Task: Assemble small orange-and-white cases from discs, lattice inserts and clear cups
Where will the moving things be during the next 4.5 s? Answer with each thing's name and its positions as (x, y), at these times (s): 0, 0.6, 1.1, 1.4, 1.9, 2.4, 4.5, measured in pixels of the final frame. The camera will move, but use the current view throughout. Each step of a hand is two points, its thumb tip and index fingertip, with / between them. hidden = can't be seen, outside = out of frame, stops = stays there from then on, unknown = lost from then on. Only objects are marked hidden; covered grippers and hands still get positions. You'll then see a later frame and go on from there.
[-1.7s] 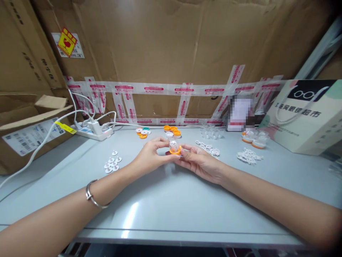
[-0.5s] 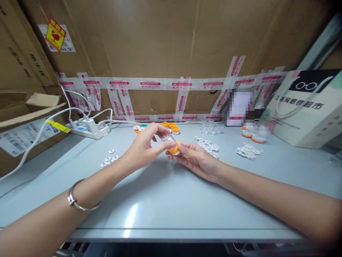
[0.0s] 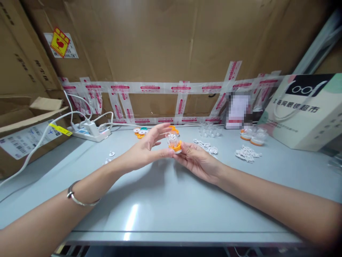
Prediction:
assembled orange-and-white case with clear cup: (175, 144) (168, 128) (172, 131) (172, 133) (172, 134) (171, 133) (278, 139)
left hand: (175, 151)/(176, 128) (174, 136)/(176, 135) (176, 139)/(181, 139) (177, 140)/(182, 139) (174, 140)/(181, 140) (172, 139)/(180, 137) (154, 126)/(160, 124)
right hand: (180, 145)/(173, 145) (176, 137)/(167, 134) (178, 137)/(167, 137) (176, 139)/(169, 137) (174, 141)/(166, 140) (176, 140)/(168, 138) (278, 128)/(283, 124)

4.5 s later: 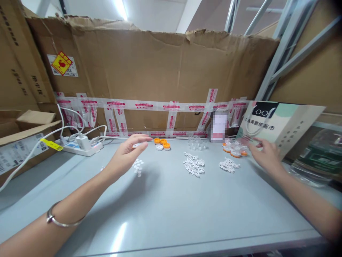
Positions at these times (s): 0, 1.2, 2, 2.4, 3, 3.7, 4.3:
orange round cap: hidden (134, 150) (134, 150) (134, 150) (134, 150) (134, 150) (161, 163)
left hand: (149, 143)/(153, 140) (103, 169)/(103, 167) (164, 179)/(165, 180) (131, 149)/(131, 150) (99, 167)/(99, 165) (134, 152)/(134, 152) (161, 167)/(161, 160)
right hand: (247, 143)/(250, 139) (185, 158)/(189, 164) (175, 171)/(175, 175) (176, 173)/(176, 174) (176, 172)/(181, 176) stops

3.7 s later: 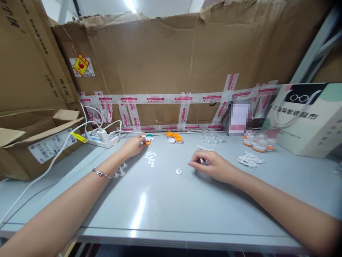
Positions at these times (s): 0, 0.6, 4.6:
orange round cap: (147, 143) (173, 154) (179, 170)
left hand: (147, 145)/(147, 145) (173, 158)/(173, 152) unknown

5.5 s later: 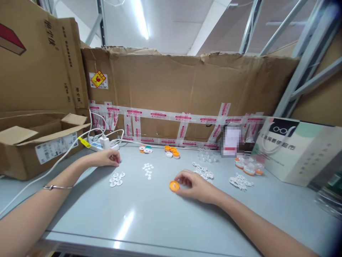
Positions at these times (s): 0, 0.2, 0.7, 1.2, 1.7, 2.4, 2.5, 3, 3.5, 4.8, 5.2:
left hand: (121, 165)/(118, 164) (122, 162)/(119, 163) (130, 172)/(129, 172) (127, 165)/(126, 167) (119, 164)/(117, 164) (141, 161)/(141, 163) (158, 172)/(159, 174) (173, 182)/(173, 183) (172, 183)/(173, 185) (170, 186)/(175, 187) (170, 186)/(174, 187)
right hand: (178, 191)/(176, 183) (176, 190)/(175, 183) (174, 187)/(172, 182) (173, 185)/(170, 186) (174, 184)/(175, 185) (173, 190)/(172, 184) (173, 190)/(172, 183) (172, 190)/(171, 184) (172, 190)/(171, 184) (177, 185)/(173, 185) (177, 187)/(172, 186)

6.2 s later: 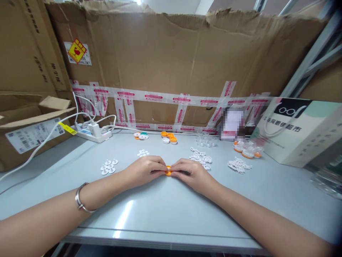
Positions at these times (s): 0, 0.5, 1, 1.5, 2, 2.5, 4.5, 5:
orange round cap: (168, 171) (169, 171) (168, 170) (169, 163) (167, 163) (167, 163) (168, 167) (168, 167)
left hand: (165, 172)/(170, 173) (165, 172)/(170, 174) (135, 145)/(135, 147) (136, 154)/(136, 154) (140, 155)/(140, 154) (140, 155)/(140, 155) unknown
right hand: (172, 174)/(167, 173) (171, 174)/(167, 175) (171, 174)/(169, 171) (168, 166)/(166, 160) (167, 166)/(165, 156) (167, 166)/(165, 156) unknown

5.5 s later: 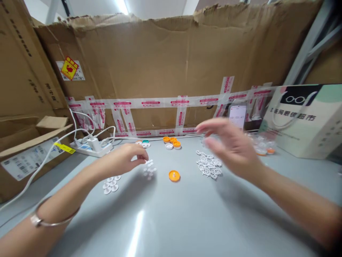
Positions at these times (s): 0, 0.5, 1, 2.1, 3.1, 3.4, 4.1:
small white gear: hidden hidden (148, 166) (172, 178) stops
left hand: (145, 164)/(147, 164) (146, 171)/(147, 170) (145, 167)/(149, 168) (165, 179)/(173, 181) (157, 171)/(156, 169) (154, 170)/(156, 172) (170, 166)/(168, 167)
right hand: (201, 143)/(196, 132) (175, 188)/(173, 170) (176, 182)/(174, 175) (176, 184)/(169, 174) (174, 189)/(171, 172) (175, 192)/(172, 172) (178, 169)/(172, 167)

